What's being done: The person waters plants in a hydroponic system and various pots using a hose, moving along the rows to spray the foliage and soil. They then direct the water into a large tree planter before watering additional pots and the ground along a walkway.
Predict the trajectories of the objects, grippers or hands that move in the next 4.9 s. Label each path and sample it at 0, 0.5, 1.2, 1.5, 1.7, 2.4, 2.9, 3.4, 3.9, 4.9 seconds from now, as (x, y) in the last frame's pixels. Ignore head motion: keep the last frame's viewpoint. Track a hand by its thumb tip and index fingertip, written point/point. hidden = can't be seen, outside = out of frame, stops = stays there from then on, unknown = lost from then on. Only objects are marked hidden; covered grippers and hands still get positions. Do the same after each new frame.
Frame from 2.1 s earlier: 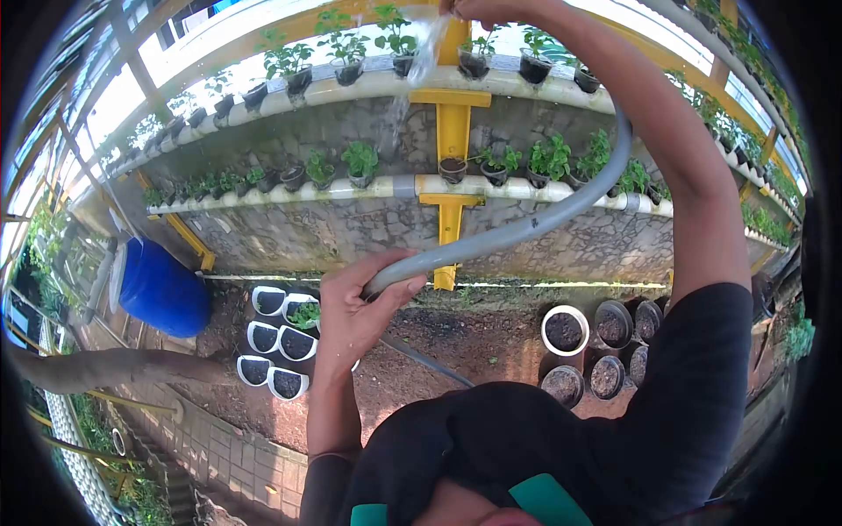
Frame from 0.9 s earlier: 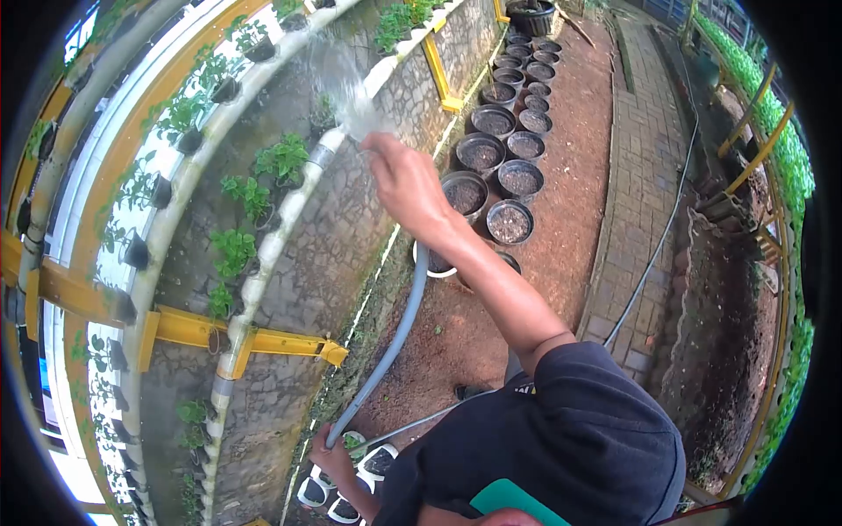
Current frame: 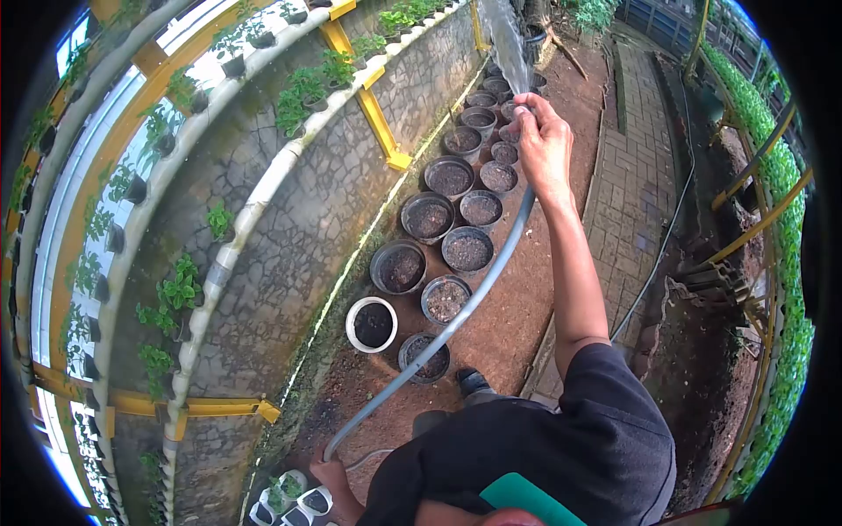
grey garden hose: (454, 326) (489, 357) (487, 191) (507, 113) (515, 100) (536, 90) (533, 85) (531, 99) (482, 177) (329, 499)
left hand: (331, 452)/(328, 444) (319, 439)/(304, 427) (333, 353)/(320, 332) (330, 316)/(319, 301) (339, 293)/(328, 278) (383, 247)/(347, 243) (385, 227)/(348, 226) (340, 278)/(306, 279) (308, 456)/(284, 455) outside
right hand: (523, 109)/(519, 99) (571, 88)/(564, 77) (563, 1)/outside outside outside outside outside outside outside (129, 486)/(128, 484)

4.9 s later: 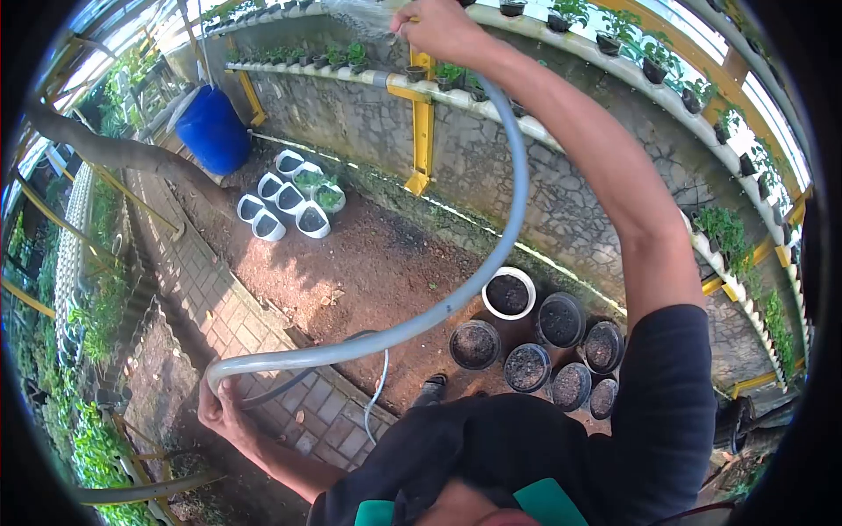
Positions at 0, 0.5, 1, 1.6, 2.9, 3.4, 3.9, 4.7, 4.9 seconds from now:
grey garden hose: (454, 302) (375, 293) (487, 325) (568, 387) (703, 478) (742, 456) (752, 456) hidden hidden
left hand: (222, 378)/(218, 365) (208, 406)/(200, 398) (240, 307)/(236, 301) (443, 218)/(433, 209) (717, 396)/(705, 400) (763, 396)/(756, 397) (766, 402)/(761, 402) (766, 429)/(761, 429) (769, 421)/(764, 422)
right hand: (401, 28)/(396, 27) (380, 61)/(377, 63) (612, 193)/(608, 186) (697, 332)/(697, 326) (746, 466)/(747, 462) unknown

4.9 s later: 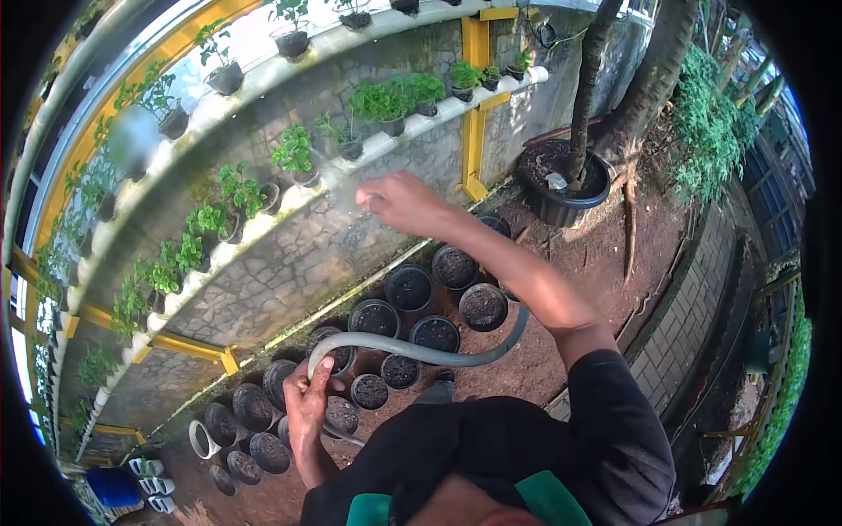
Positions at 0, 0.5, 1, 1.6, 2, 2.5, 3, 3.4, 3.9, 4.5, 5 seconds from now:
grey garden hose: (447, 359) (518, 254) (616, 222) (682, 239) (677, 202) (670, 157) (667, 150) (675, 176) (679, 195) (649, 188) (651, 183)
left hand: (329, 359)/(334, 364) (393, 331)/(386, 347) (579, 327)/(560, 339) (700, 369)/(686, 384) (725, 314)/(715, 330) (683, 233)/(672, 248) (698, 251)/(689, 267) (720, 287)/(711, 306) (723, 297)/(715, 311) (719, 296)/(710, 311) (680, 256)/(671, 269)
right hand: (375, 201)/(366, 202) (527, 88)/(522, 86) (489, 107)/(481, 111) (552, 112)/(536, 115) (548, 89)/(539, 90) (588, 73)/(584, 76) (561, 63)/(558, 66) (557, 72)/(548, 77) (537, 65)/(520, 72) (490, 84)/(484, 90) (580, 96)/(577, 99)

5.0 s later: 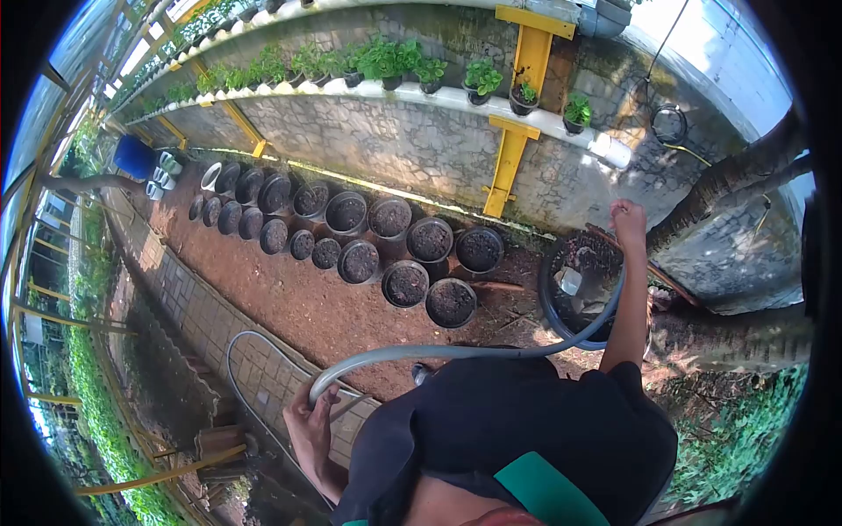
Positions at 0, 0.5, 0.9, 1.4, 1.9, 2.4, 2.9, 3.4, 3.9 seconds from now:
grey garden hose: (493, 352) (478, 344) (475, 355) (458, 351) (425, 359) (442, 361) (395, 389) (300, 382) (301, 378)
left hand: (331, 388)/(326, 381) (312, 405)/(303, 399) (315, 416)/(310, 414) (326, 425)/(318, 420) (325, 445)/(313, 441) (326, 427)/(320, 427) (266, 449)/(264, 443) (201, 404)/(206, 405) (209, 387)/(208, 382)
right hand: (614, 208)/(611, 209) (585, 163)/(580, 157) (547, 160)/(543, 159) (512, 185)/(509, 183) (400, 204)/(397, 201) (507, 250)/(504, 249) (380, 240)/(380, 243) (423, 278)/(423, 275) (447, 315)/(447, 307)

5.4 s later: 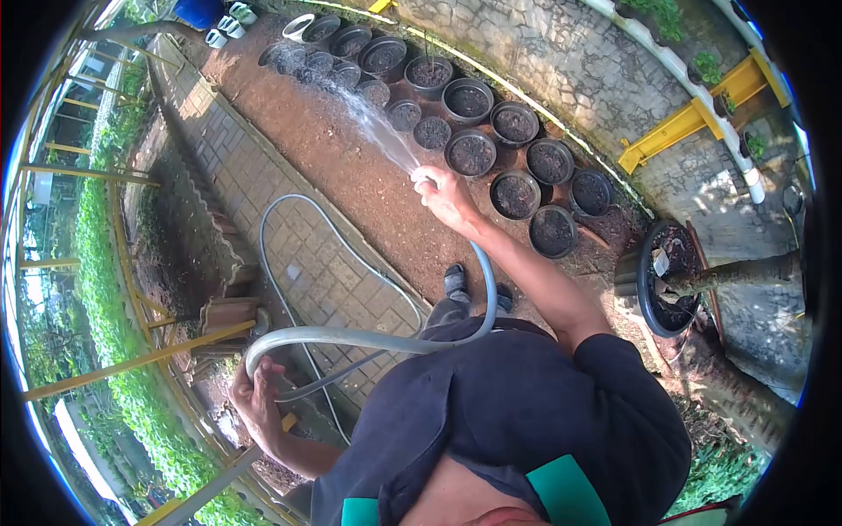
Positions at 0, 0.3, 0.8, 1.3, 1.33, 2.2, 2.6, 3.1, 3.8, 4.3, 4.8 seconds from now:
grey garden hose: (414, 346) (426, 344) (433, 347) (420, 349) (422, 346) (510, 328) (542, 342) (601, 372) (626, 367) (619, 366) (612, 362)
left hand: (263, 359)/(264, 353) (267, 356)/(271, 353) (272, 364)/(279, 363) (271, 375)/(272, 369) (272, 373)/(271, 365) (437, 291)/(405, 285) (482, 358)/(444, 292) (584, 337)/(568, 296) (603, 339)/(578, 293) (590, 340)/(563, 299) (580, 332)/(553, 296)
right hand: (422, 183)/(415, 178) (441, 192)/(434, 188) (444, 179)/(438, 175) (438, 190)/(433, 189) (447, 194)/(442, 193) (596, 262)/(595, 258) (573, 235)/(571, 228) (671, 351)/(669, 348) (698, 345)/(698, 341) (693, 327)/(692, 324) (676, 319)/(677, 316)

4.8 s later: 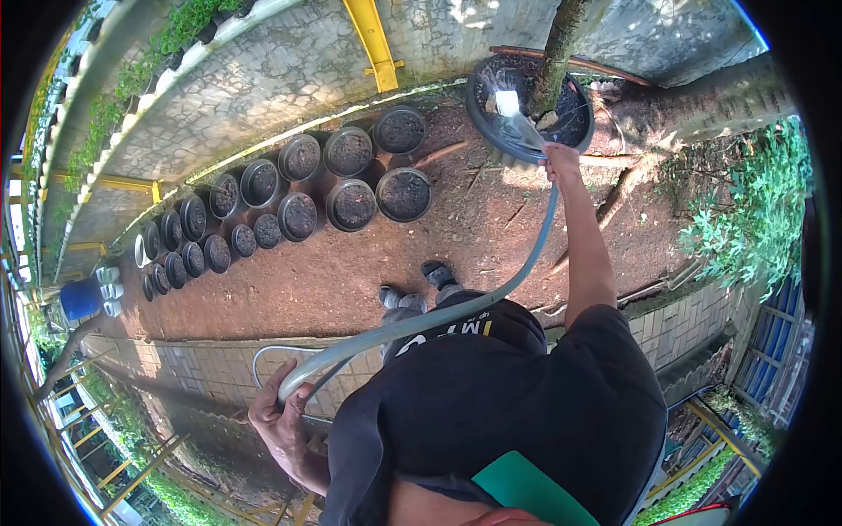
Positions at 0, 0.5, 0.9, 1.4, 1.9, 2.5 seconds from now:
grey garden hose: (463, 309) (480, 305) (457, 304) (482, 273) (457, 306) (434, 356)
left hand: (306, 388)/(288, 368) (319, 375)/(299, 352) (300, 384)/(283, 364) (319, 363)/(297, 344) (292, 369)/(275, 344) (258, 422)/(246, 391)
right hand: (546, 149)/(543, 146) (581, 159)/(578, 155) (534, 136)/(533, 133) (592, 135)/(589, 132) (558, 149)/(556, 145) (579, 174)/(577, 167)

